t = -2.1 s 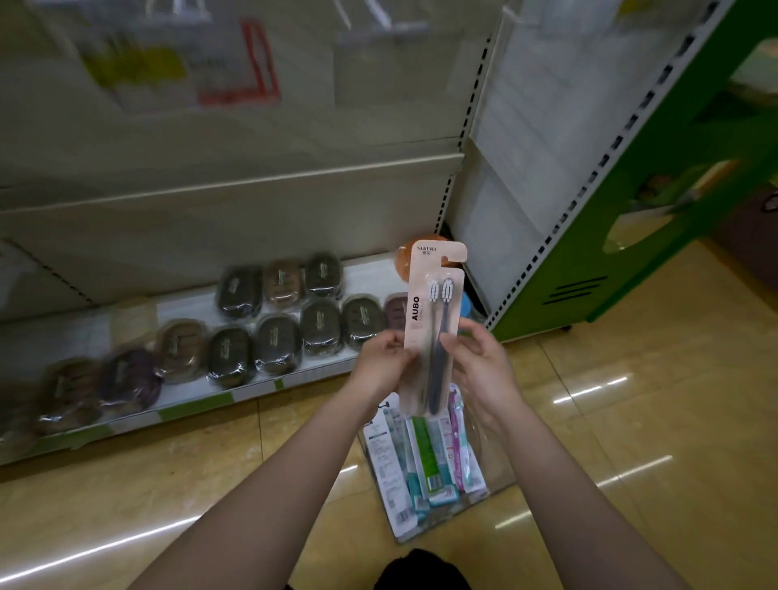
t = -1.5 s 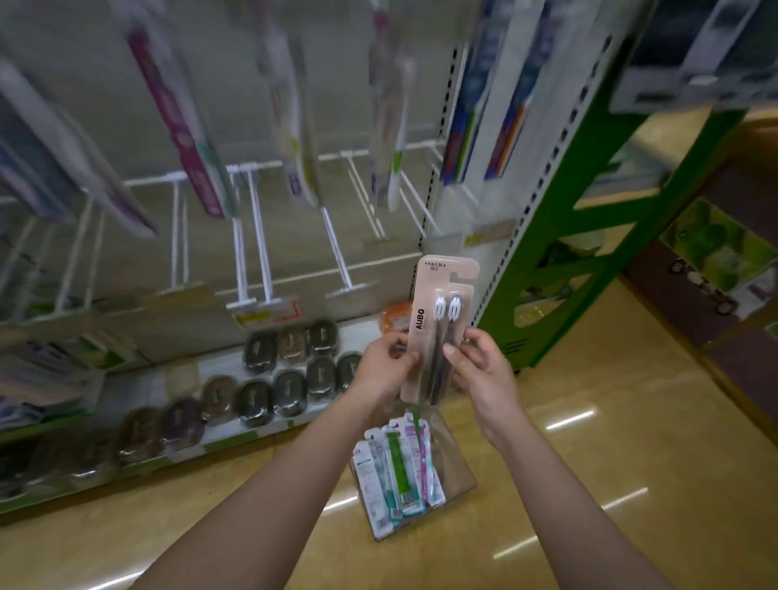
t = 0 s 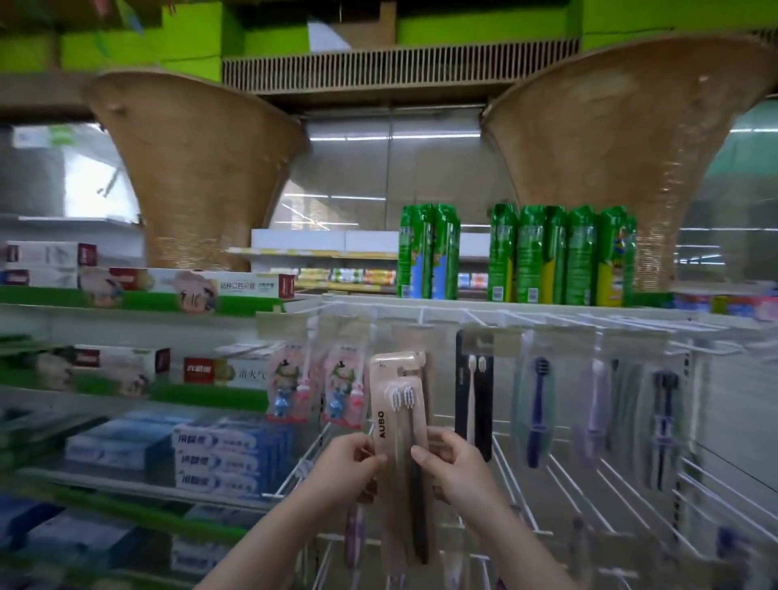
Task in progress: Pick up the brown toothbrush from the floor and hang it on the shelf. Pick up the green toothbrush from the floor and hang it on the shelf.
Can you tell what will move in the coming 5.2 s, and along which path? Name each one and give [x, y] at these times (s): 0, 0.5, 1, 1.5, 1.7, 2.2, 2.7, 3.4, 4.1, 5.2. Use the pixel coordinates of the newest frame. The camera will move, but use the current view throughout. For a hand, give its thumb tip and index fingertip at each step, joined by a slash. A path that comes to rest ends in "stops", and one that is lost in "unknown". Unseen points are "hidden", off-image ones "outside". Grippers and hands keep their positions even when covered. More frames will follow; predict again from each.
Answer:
brown AUBO toothbrush twin pack: [402, 456] [394, 426] [409, 400] [419, 394] [420, 393] [425, 394] [416, 401] stops
left hand: [385, 454]/[390, 460] [374, 415]/[380, 418] [397, 389]/[397, 396] [406, 395]/[402, 400] [403, 393]/[399, 400] [409, 402]/[402, 406] [493, 429]/[495, 430] outside outside outside
right hand: [411, 451]/[410, 433] [399, 413]/[401, 401] [418, 396]/[422, 385] [426, 395]/[430, 385] [427, 394]/[431, 387] [439, 417]/[445, 408] [515, 454]/[497, 450] outside outside outside

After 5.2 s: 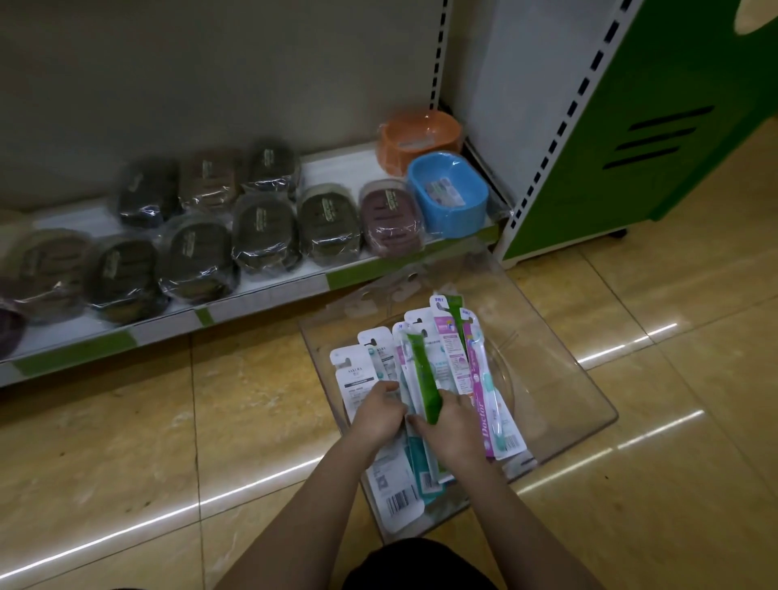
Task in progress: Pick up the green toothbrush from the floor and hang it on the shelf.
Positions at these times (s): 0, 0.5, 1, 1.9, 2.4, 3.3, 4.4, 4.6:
green toothbrush pack: [427, 395] [428, 389] [408, 342] hidden hidden hidden hidden hidden
left hand: [401, 404]/[402, 387] [413, 385]/[410, 382] [396, 342]/[402, 344] outside unknown
right hand: [408, 410]/[436, 392] [405, 399]/[435, 380] [406, 355]/[414, 336] outside unknown

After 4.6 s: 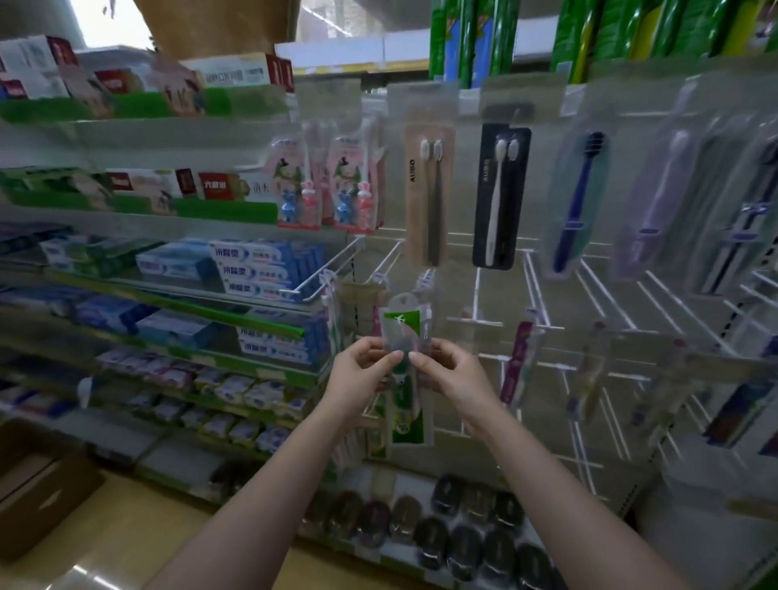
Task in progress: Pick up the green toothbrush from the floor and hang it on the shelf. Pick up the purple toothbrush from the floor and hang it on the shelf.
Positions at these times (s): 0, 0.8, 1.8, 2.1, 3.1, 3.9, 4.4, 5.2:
green toothbrush pack: [407, 371] [371, 426] [377, 449] [372, 440] [379, 434] [374, 438] stops
left hand: [401, 352]/[400, 346] [368, 414]/[369, 409] [376, 444]/[377, 438] [370, 433]/[370, 432] [371, 432]/[368, 412] [420, 482]/[424, 467] outside outside
right hand: [411, 353]/[412, 340] [374, 410]/[379, 401] [377, 434]/[381, 425] [372, 420]/[369, 424] [373, 412]/[381, 403] [421, 485]/[421, 476] outside/[528, 589] outside

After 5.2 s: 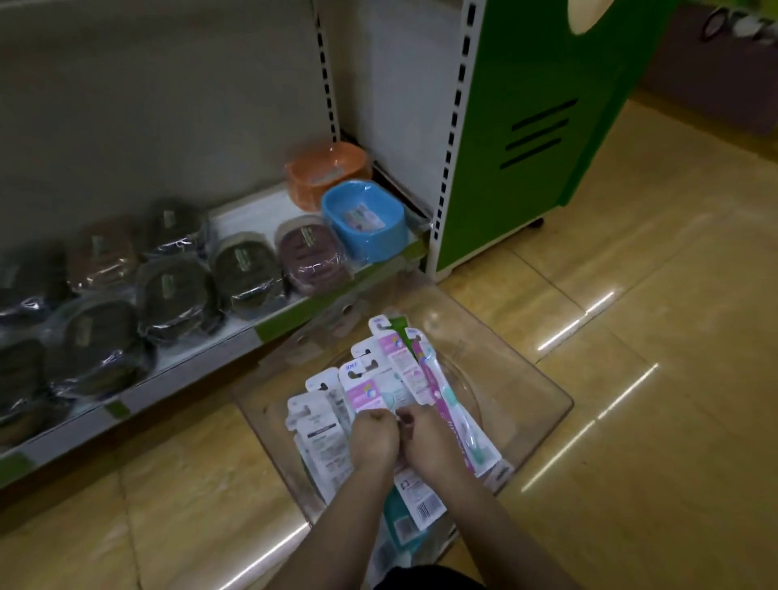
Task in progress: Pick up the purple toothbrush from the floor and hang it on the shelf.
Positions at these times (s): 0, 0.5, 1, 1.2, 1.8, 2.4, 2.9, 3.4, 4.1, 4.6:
purple Doctor toothbrush pack: [391, 444] [383, 434] [386, 426] [389, 406] [309, 302] outside hidden hidden hidden hidden
left hand: [386, 418]/[400, 426] [378, 409]/[355, 419] [369, 397]/[385, 398] [374, 390]/[387, 387] [313, 294]/[318, 287] [10, 102]/[14, 57] unknown
right hand: [398, 422]/[394, 412] [380, 436]/[392, 411] [366, 406]/[372, 406] [376, 390]/[378, 390] [326, 303]/[332, 285] [58, 114]/[70, 83] unknown

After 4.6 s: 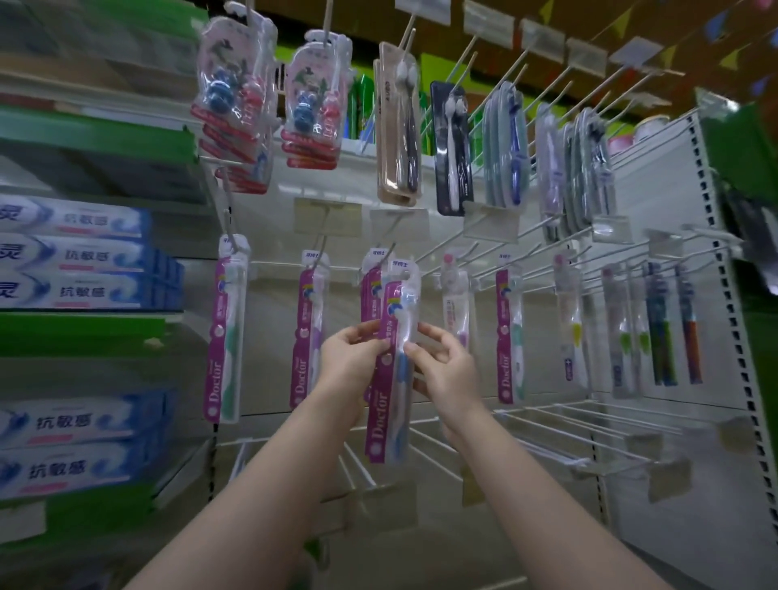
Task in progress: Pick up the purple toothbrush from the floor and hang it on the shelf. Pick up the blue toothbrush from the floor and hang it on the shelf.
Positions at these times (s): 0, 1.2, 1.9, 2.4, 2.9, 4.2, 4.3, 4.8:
purple Doctor toothbrush pack: [393, 361] [383, 331] [379, 326] stops
left hand: [388, 341]/[388, 326] [382, 327]/[379, 302] [368, 338]/[366, 336] [492, 416]/[492, 412] outside outside outside outside
right hand: [406, 344]/[413, 324] [390, 307]/[391, 290] [419, 343]/[415, 333] [503, 426]/[495, 420] outside outside outside outside

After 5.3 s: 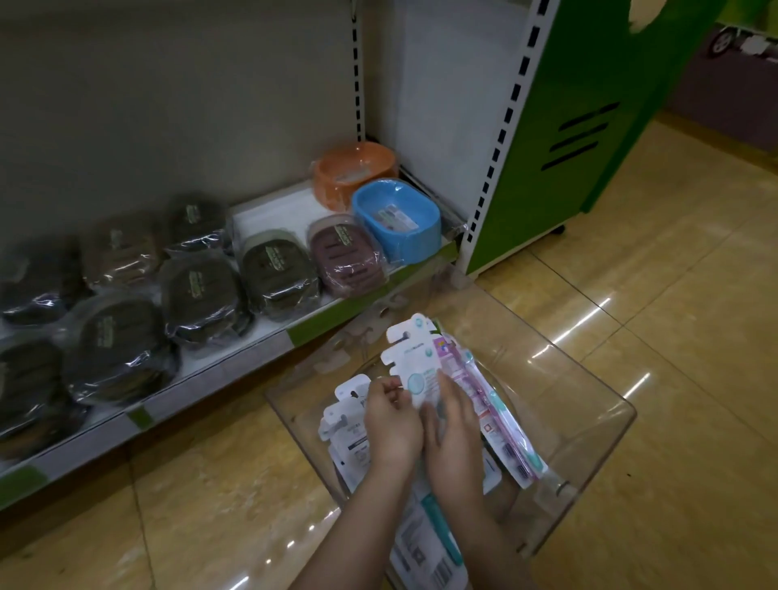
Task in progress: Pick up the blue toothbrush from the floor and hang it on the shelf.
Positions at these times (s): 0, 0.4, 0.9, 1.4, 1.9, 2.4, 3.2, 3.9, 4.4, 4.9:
blue and white toothbrush twin pack: [440, 401] [417, 337] [482, 182] hidden hidden hidden hidden hidden hidden hidden
left hand: [399, 390]/[402, 380] [372, 321]/[382, 314] [422, 169]/[421, 95] unknown
right hand: [424, 401]/[437, 366] [443, 335]/[440, 321] [559, 153]/[530, 132] unknown

